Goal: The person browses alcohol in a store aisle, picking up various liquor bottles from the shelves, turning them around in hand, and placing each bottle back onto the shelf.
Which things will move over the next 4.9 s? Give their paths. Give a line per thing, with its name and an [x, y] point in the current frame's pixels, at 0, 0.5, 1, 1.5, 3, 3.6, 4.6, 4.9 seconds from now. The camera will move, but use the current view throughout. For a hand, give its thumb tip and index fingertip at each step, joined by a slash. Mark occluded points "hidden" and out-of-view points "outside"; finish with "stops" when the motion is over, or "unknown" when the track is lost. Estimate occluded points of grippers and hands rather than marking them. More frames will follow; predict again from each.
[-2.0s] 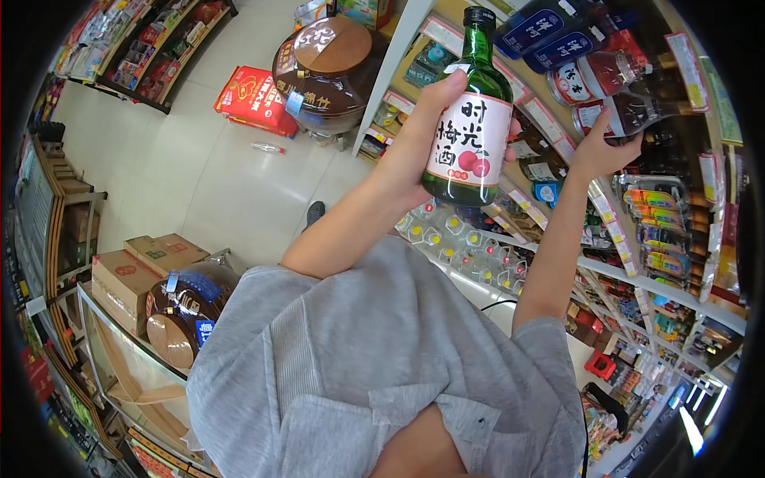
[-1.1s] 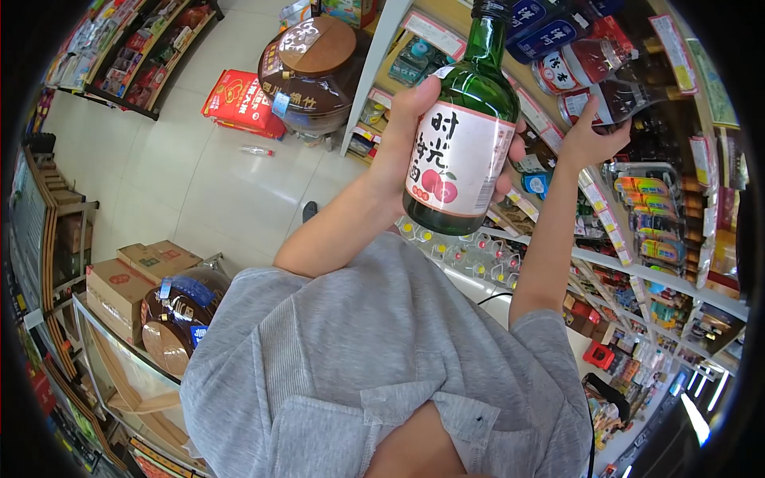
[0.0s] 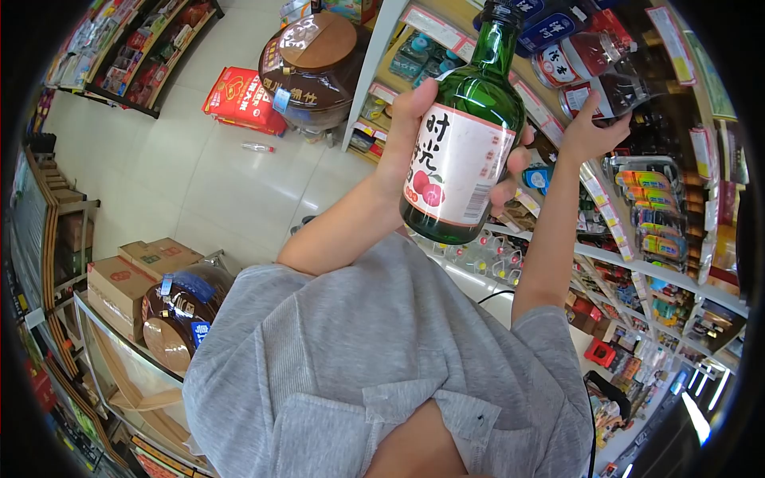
green plum wine bottle with pink label: [466, 137] [470, 135] [441, 125] [438, 128] [369, 176] [329, 230] [323, 246] [337, 245]
left hand: [397, 69]/[529, 127] [409, 60]/[536, 137] [386, 53]/[511, 118] [392, 58]/[489, 91] [269, 144]/[430, 122] [242, 246]/[373, 161] [240, 264]/[357, 181] [251, 263]/[373, 177]
right hand: [591, 89]/[625, 105] [591, 89]/[632, 109] [464, 206]/[586, 94] [408, 198]/[495, 89] [342, 251]/[468, 181] [327, 290]/[444, 215] [333, 295]/[418, 234] [343, 296]/[436, 234]

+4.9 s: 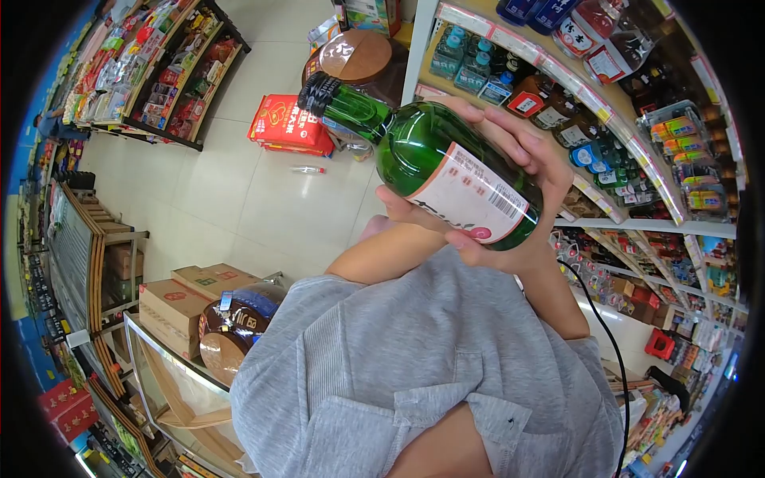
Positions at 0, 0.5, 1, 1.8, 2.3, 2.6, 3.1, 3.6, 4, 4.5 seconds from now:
green plum wine bottle with pink label: [445, 165] [454, 160] [457, 156] [476, 94] [527, 59] [527, 69] [528, 69] [521, 77] [516, 93] [515, 112]
left hand: [353, 201]/[468, 102] [364, 189]/[480, 104] [368, 186]/[470, 108] [416, 78]/[493, 75] [494, 52]/[495, 28] [532, 71]/[515, 33] [553, 113]/[504, 17] [544, 128]/[499, 21] [539, 147]/[495, 35] [539, 165]/[497, 52]
right hand: [446, 232]/[531, 132] [453, 228]/[539, 129] [457, 220]/[527, 132] [470, 176]/[536, 106] [577, 115]/[525, 89] [602, 117]/[533, 88] [605, 122]/[572, 77] [603, 138]/[570, 85] [596, 155]/[565, 97] [587, 170]/[562, 112]

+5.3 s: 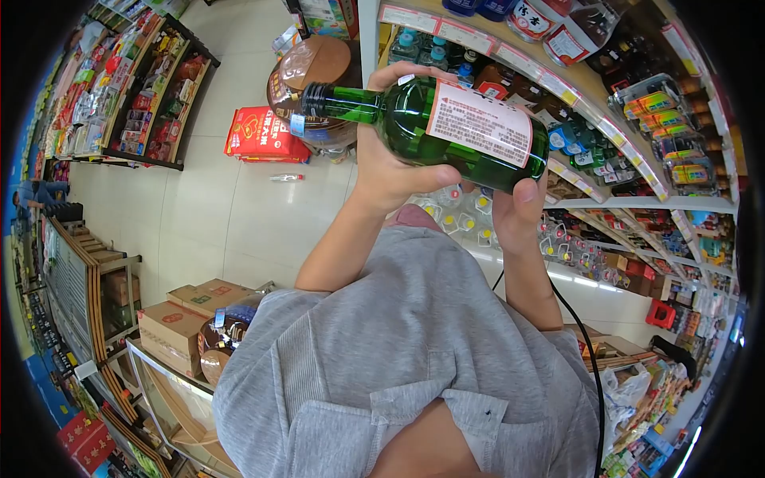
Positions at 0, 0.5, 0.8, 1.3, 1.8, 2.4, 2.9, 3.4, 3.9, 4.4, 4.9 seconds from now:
green plum wine bottle with pink label: [442, 124] [437, 128] [440, 129] [448, 132] [446, 137] [432, 141] [430, 139] [428, 137] [437, 134] [442, 137] [444, 137]
left hand: [462, 181]/[416, 63] [456, 184]/[409, 67] [462, 186]/[414, 68] [471, 189]/[423, 70] [470, 197]/[419, 76] [457, 200]/[405, 79] [453, 202]/[401, 81] [448, 194]/[400, 75] [459, 186]/[411, 76] [461, 195]/[414, 76] [462, 193]/[415, 75]
right hand: [526, 183]/[510, 110] [522, 183]/[502, 113] [525, 184]/[505, 113] [530, 188]/[509, 116] [530, 195]/[513, 121] [519, 198]/[503, 117] [517, 200]/[500, 122] [504, 198]/[502, 116] [507, 199]/[504, 113] [502, 207]/[508, 115] [502, 209]/[512, 115]

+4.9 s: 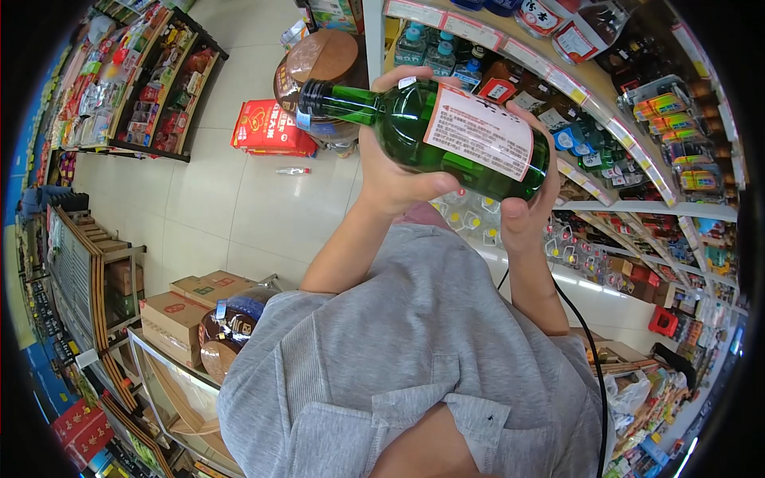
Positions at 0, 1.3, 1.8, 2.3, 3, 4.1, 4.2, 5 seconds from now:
green plum wine bottle with pink label: [443, 129] outside outside outside outside stops
clear liquor bottle with gold cap: [591, 31] [591, 31] [591, 31] [591, 31] [597, 28] [617, 73] [625, 88] [496, 222]
left hand: [461, 187]/[416, 65] outside outside outside [487, 107]/[506, 77] [419, 172]/[419, 147] [412, 178]/[412, 154] [461, 200]/[468, 190]
right hand: [503, 206]/[517, 109] [519, 164]/[530, 136] [569, 114]/[577, 99] [609, 35]/[631, 42] [585, 25]/[624, 37] [605, 54]/[640, 78] [612, 68]/[652, 95] [487, 244]/[513, 209]

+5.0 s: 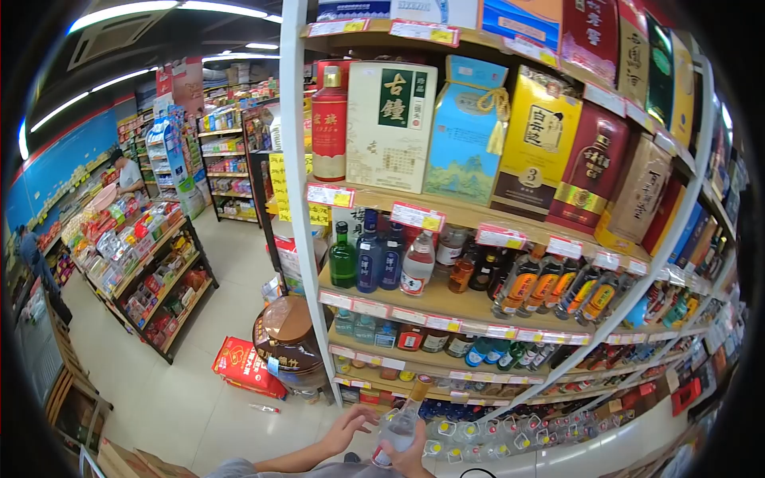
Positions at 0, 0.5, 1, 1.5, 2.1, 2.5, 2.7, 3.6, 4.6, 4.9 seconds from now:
clear liquor bottle with gold cap: [398, 430] [413, 461] outside [367, 458] [329, 442] [364, 445] [382, 435] [392, 445] [380, 442] [379, 440]
left hand: [365, 419]/[373, 413] [388, 447]/[407, 453] [386, 473]/[402, 474] [368, 467]/[372, 453] [334, 451]/[339, 439] [364, 451]/[371, 440] [377, 447]/[387, 437] [382, 454]/[396, 444] [371, 450]/[388, 443] [369, 452]/[386, 442]
right hand: [382, 441]/[403, 418] [397, 474]/[418, 454] outside/[411, 473] [371, 465]/[385, 452] [330, 450]/[342, 434] [364, 454]/[377, 433] [380, 452]/[390, 427] [387, 459]/[396, 434] [377, 458]/[382, 434] [374, 460]/[381, 434]

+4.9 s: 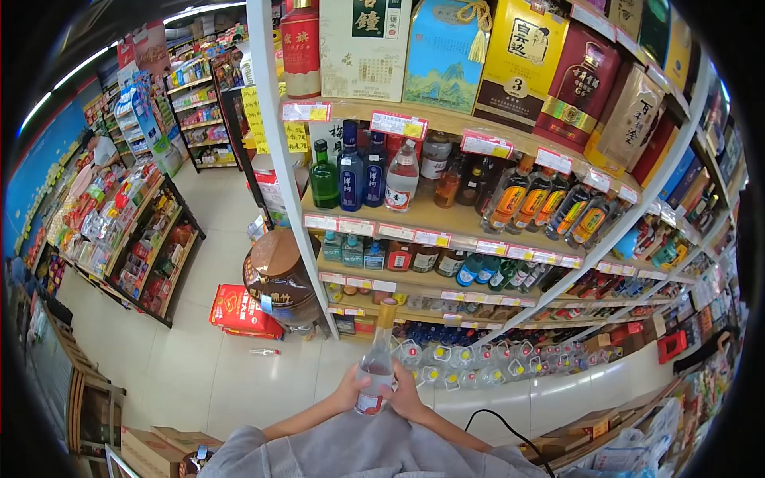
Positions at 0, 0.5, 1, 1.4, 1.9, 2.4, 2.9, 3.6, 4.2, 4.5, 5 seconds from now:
clear liquor bottle with gold cap: [377, 366] [378, 313] [407, 318] [402, 365] [459, 388] [469, 400] [463, 411] [473, 406] [462, 411] stops
left hand: [368, 379]/[384, 368] [341, 315]/[398, 306] [372, 317]/[421, 312] [423, 392]/[418, 345] [462, 385]/[456, 366] [475, 401]/[467, 374] [483, 414]/[476, 386] [476, 379]/[478, 375] [473, 378]/[477, 383] stops
right hand: [374, 388]/[379, 359] [404, 371]/[394, 347] [414, 394]/[408, 355] [414, 405]/[426, 372] [475, 407]/[486, 377] [476, 425]/[501, 388] [470, 434]/[495, 400] [487, 435]/[462, 430] [455, 461]/[442, 441] [448, 461]/[436, 435] [447, 459]/[438, 435]

